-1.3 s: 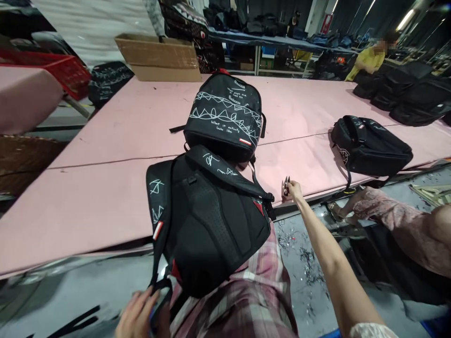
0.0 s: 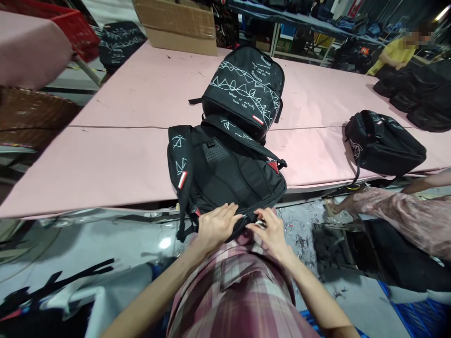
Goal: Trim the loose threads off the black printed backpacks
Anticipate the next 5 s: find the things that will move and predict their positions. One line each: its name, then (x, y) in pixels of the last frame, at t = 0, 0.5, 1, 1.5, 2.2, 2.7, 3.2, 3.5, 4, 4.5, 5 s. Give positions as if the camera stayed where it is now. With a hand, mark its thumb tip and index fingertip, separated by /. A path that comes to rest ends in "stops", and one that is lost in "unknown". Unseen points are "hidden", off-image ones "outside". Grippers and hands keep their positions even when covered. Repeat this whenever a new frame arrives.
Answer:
small black thread snips: (259, 223) (254, 221) (219, 248) (279, 186) (289, 219) (297, 209) (285, 169) (310, 185) (315, 158) (326, 160) (351, 172)
black backpack with white print: (229, 175) (231, 177) (227, 182) (235, 183) (242, 194) (240, 196) (238, 203) (251, 202) (255, 197) (250, 191) (243, 194)
left hand: (239, 215)/(238, 206) (218, 238)/(215, 217) (211, 242)/(214, 228) (204, 208)/(200, 205) (205, 214)/(211, 206) (188, 217)/(191, 211) (207, 138)/(213, 135) (264, 129)/(262, 135) (277, 128)/(273, 137) (282, 113)/(273, 121) (267, 123)/(257, 133)
right hand: (251, 222)/(255, 213) (254, 219)/(252, 219) (217, 253)/(213, 254) (272, 184)/(276, 181) (279, 215)/(283, 213) (286, 205)/(290, 201) (272, 173)/(270, 175) (300, 187)/(299, 197) (307, 157)/(301, 161) (316, 156)/(310, 165) (319, 162)/(322, 152)

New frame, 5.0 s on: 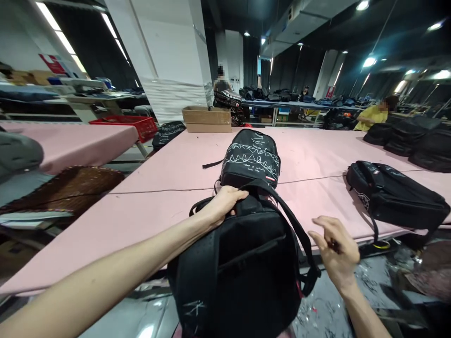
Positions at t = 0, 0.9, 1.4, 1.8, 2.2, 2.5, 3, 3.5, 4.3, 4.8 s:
small black thread snips: (334, 245) (327, 239) (291, 230) (286, 226) (290, 227) (289, 228) (298, 234) (297, 256) (313, 266) (305, 267)
black backpack with white print: (238, 265) (228, 267) (231, 267) (232, 270) (232, 271) (232, 273) (234, 276) (234, 272) (236, 269) (234, 267)
left hand: (252, 196)/(243, 205) (257, 197)/(251, 205) (258, 198)/(252, 205) (262, 199)/(257, 207) (264, 200)/(260, 207) (267, 201)/(261, 209) (265, 200)/(262, 210) (263, 213)/(279, 206) (256, 191)/(251, 198) (248, 195)/(243, 198)
right hand: (305, 231)/(305, 220) (294, 235)/(289, 242) (287, 234)/(285, 225) (286, 228)/(284, 224) (289, 230)/(288, 224) (291, 230)/(291, 225) (294, 235)/(293, 230) (289, 254)/(296, 218) (302, 271)/(294, 286) (295, 272)/(294, 292)

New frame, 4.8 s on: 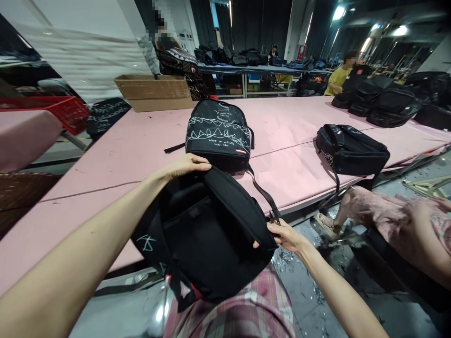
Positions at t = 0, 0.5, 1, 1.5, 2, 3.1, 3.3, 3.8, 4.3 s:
small black thread snips: (275, 219) (258, 200) (267, 203) (275, 205) (271, 207) (235, 194) (235, 211) hidden hidden
black backpack with white print: (208, 235) (211, 235) (200, 237) (206, 244) (216, 231) (210, 246) (207, 253) (209, 256) (202, 257)
left hand: (212, 167)/(210, 172) (208, 180)/(206, 166) (89, 252)/(68, 225) (178, 178)/(183, 193) (177, 159)/(196, 171) (206, 196)/(214, 193) (219, 190)/(217, 193) (204, 243)/(208, 241) (202, 249)/(205, 242)
right hand: (266, 225)/(267, 240) (251, 207)/(242, 221) (251, 211)/(241, 223) (267, 207)/(266, 209) (267, 209)/(266, 202) (239, 193)/(236, 196) (238, 208)/(233, 214) (244, 238)/(230, 237) (219, 229)/(220, 220)

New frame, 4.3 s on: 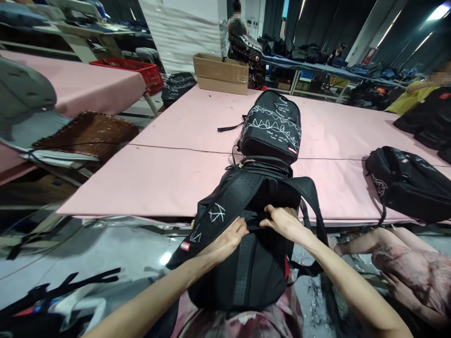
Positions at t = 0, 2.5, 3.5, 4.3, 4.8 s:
small black thread snips: hidden hidden (289, 240) (309, 217) (295, 223)
black backpack with white print: (245, 239) (248, 226) (222, 206) (245, 201) (235, 215)
right hand: (265, 220)/(265, 212) (262, 207)/(261, 208) (279, 238)/(279, 243) (296, 215)/(287, 219) (283, 219)/(278, 216)

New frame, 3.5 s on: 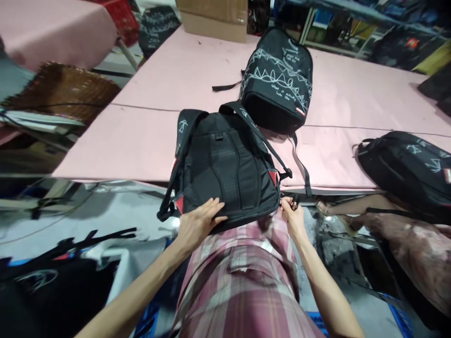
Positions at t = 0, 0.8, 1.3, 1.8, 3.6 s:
small black thread snips: (294, 203) (322, 176) (301, 187) (300, 198) hidden
black backpack with white print: (225, 169) (249, 160) (241, 179) (240, 195) hidden
left hand: (226, 215)/(225, 203) (205, 208)/(210, 202) (218, 244)/(221, 243) (198, 190)/(196, 179) unknown
right hand: (284, 200)/(284, 205) (307, 174)/(296, 180) (289, 183)/(283, 181) (292, 193)/(288, 191) unknown

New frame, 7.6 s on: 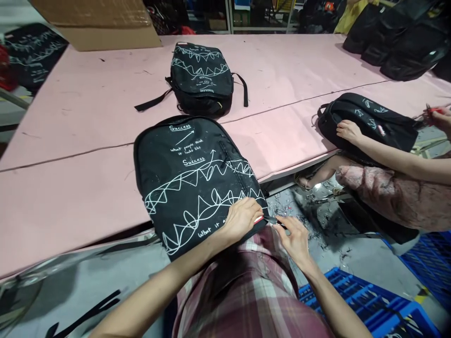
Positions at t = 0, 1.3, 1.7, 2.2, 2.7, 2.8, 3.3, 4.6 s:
small black thread snips: (273, 222) (257, 214) (249, 197) (239, 175) (265, 216) (263, 205) (153, 191) (263, 157)
black backpack with white print: (199, 188) (201, 207) (203, 208) (213, 210) (217, 212) (220, 212) (226, 207) (215, 205)
left hand: (262, 211)/(259, 216) (195, 285)/(210, 264) (200, 279)/(213, 260) (207, 272)/(216, 257) (149, 200)/(153, 200) (139, 193)/(141, 194) (132, 191)/(140, 200) (239, 176)/(231, 160)
right hand: (275, 225)/(273, 219) (249, 219)/(248, 214) (233, 183)/(225, 183) (235, 175)/(229, 174) (253, 218)/(247, 216) (247, 207)/(243, 201) (157, 191)/(164, 188) (262, 152)/(263, 153)

